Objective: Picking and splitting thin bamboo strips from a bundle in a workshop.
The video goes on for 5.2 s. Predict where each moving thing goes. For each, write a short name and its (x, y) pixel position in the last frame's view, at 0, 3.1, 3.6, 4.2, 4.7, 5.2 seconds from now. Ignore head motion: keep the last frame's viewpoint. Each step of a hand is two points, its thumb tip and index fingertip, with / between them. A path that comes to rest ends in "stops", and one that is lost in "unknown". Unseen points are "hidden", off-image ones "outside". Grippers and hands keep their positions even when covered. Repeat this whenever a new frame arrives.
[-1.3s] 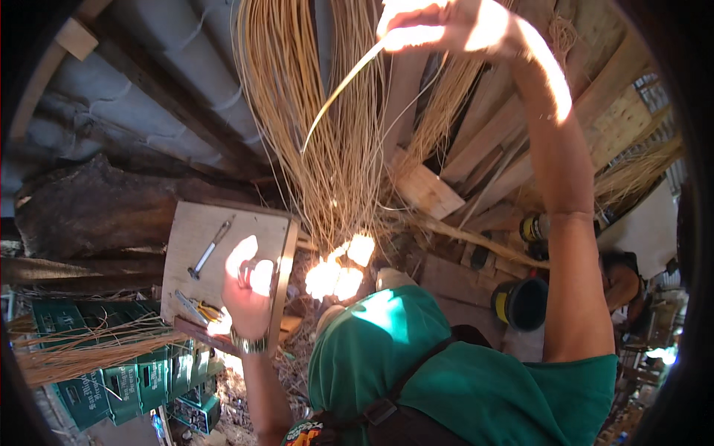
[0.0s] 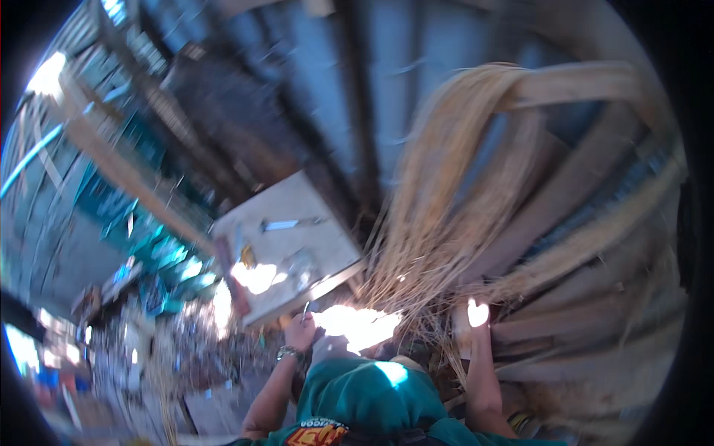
small metal knife: (306, 310) (143, 393) (94, 366) (165, 423) (170, 417) (190, 275)
left hand: (319, 316)/(314, 316) (161, 407)/(161, 406) (103, 370)/(115, 376) (161, 439)/outside (181, 438)/(204, 438) (207, 269)/(214, 272)

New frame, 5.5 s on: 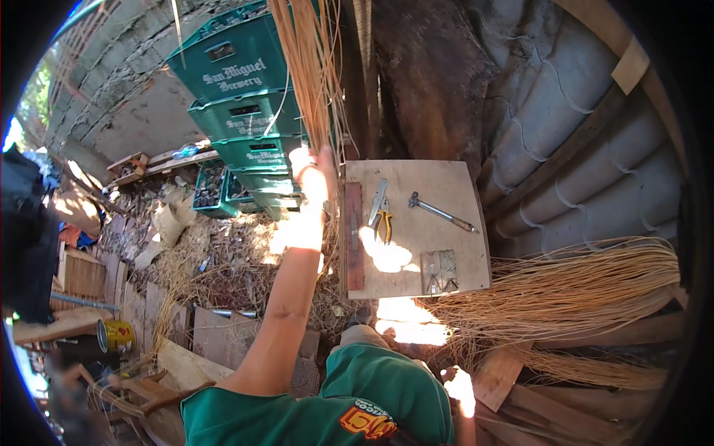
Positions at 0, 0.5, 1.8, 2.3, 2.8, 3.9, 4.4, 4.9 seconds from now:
thin bamboo strip: hidden hidden (362, 252) (361, 256) (351, 312) (367, 363) (411, 353) (470, 343)
left hand: (327, 149)/(312, 151) (300, 159)/(301, 169) (354, 250)/(355, 246) (356, 249)/(354, 246) (300, 207)/(298, 205) (333, 316)/(333, 313) (379, 283)/(380, 282) (414, 272)/(410, 276)
right hand: (446, 378)/(448, 375) (408, 304)/(410, 306) (369, 246)/(367, 252) (375, 262)/(380, 252) (414, 383)/(413, 387) (438, 391)/(446, 385) (431, 404)/(430, 405) outside

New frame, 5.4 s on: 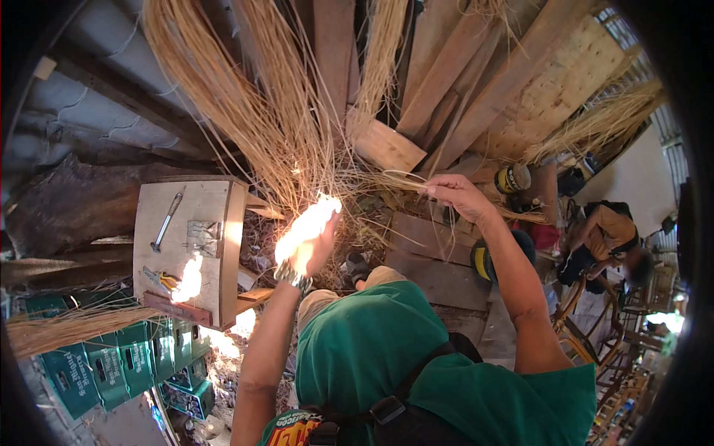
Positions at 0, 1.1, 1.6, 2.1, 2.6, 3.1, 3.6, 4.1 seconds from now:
thin bamboo strip: (388, 175) hidden hidden (233, 24) (114, 156) (180, 250) (152, 251) (182, 237)
left hand: (342, 217)/(339, 212) (126, 122)/(132, 108) (172, 30)/(177, 31) (205, 211)/(207, 203) (26, 261)/(23, 273) (183, 251)/(188, 248) (79, 256)/(82, 257) (195, 262)/(194, 261)
right hand: (435, 191)/(427, 194) outside unknown

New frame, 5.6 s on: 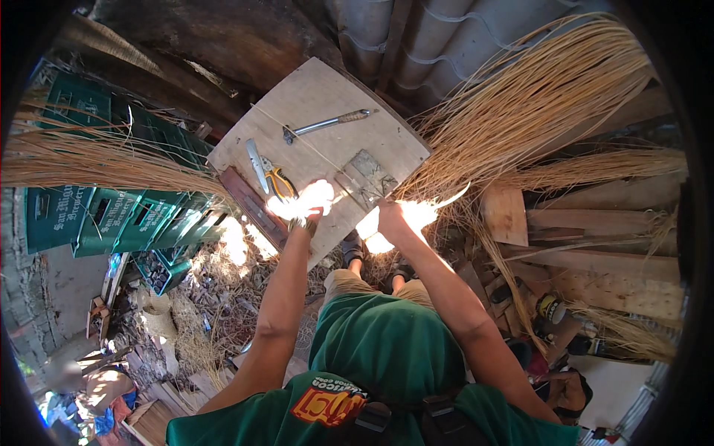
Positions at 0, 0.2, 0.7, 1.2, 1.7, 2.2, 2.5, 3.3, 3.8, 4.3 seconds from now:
small metal knife: (338, 198) (363, 190) (354, 189) (349, 190) (356, 187) (363, 185) (355, 189) (360, 184) (412, 266) (315, 235)
thin bamboo strip: (337, 169) (362, 175) (387, 224) (372, 206) (404, 245) (379, 213) (390, 223) (398, 230) (426, 266) (509, 207)
left hand: (333, 180)/(340, 191) (362, 192)/(362, 202) (355, 190)/(348, 201) (352, 193)/(346, 204) (359, 191)/(353, 201) (365, 189)/(357, 199) (356, 193)/(351, 203) (362, 186)/(353, 197) (427, 265)/(423, 266) (330, 236)/(331, 242)
right hand: (393, 222)/(390, 213) (392, 214)/(390, 209) (470, 324)/(475, 326) (397, 226)/(384, 223) (486, 353)/(489, 353) (405, 233)/(404, 225) (428, 266)/(428, 262) (519, 374)/(521, 369) (422, 275)/(420, 262) (610, 210)/(607, 206)

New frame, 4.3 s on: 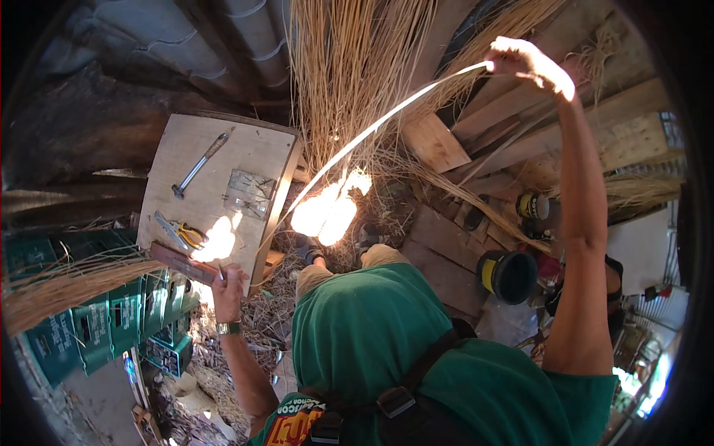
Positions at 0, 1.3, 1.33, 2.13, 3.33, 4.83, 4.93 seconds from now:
small metal knife: (221, 273) (274, 78) (274, 84) hidden hidden hidden hidden
thin bamboo strip: (359, 138) (305, 19) (300, 26) (370, 140) hidden hidden hidden
thin bamboo strip: hidden hidden hidden hidden hidden (188, 268) (213, 255)
left hand: (232, 267)/(239, 270) (289, 85)/(286, 84) (292, 90)/(289, 88) (367, 168)/(359, 161) (145, 303)/(147, 302) (133, 283)/(141, 281) (130, 277)/(135, 275)
right hand: (491, 64)/(487, 62) outside outside outside (218, 249)/(218, 239) (286, 262)/(291, 256) (348, 245)/(355, 243)

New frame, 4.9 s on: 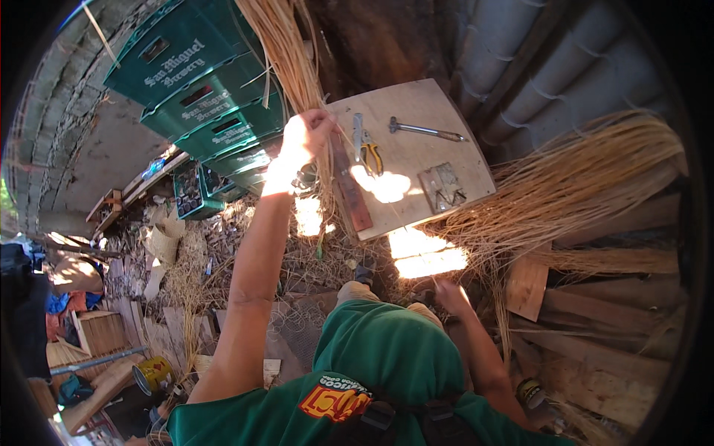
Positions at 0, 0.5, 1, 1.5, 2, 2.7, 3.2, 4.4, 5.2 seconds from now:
small metal knife: hidden (315, 87) (432, 239) (346, 108) (403, 131) hidden hidden (384, 28) (410, 166)
thin bamboo strip: (377, 190) (405, 231) (409, 207) (442, 256) (480, 244) (499, 275) (485, 279) (448, 146) (426, 185)
left hand: (329, 122)/(327, 126) (345, 93)/(345, 100) (440, 242)/(438, 243) (360, 116)/(361, 121) (416, 142)/(401, 137) (379, 197)/(367, 193) (295, 185)/(284, 181) (402, 47)/(397, 30) (420, 171)/(420, 181)
right hand: (437, 287)/(440, 291) (475, 367)/(480, 364) (446, 258)/(443, 250) (499, 385)/(501, 386) (507, 344)/(504, 342) (544, 310)/(543, 314) (550, 321)/(550, 326) (479, 308)/(475, 307) (440, 202)/(440, 204)

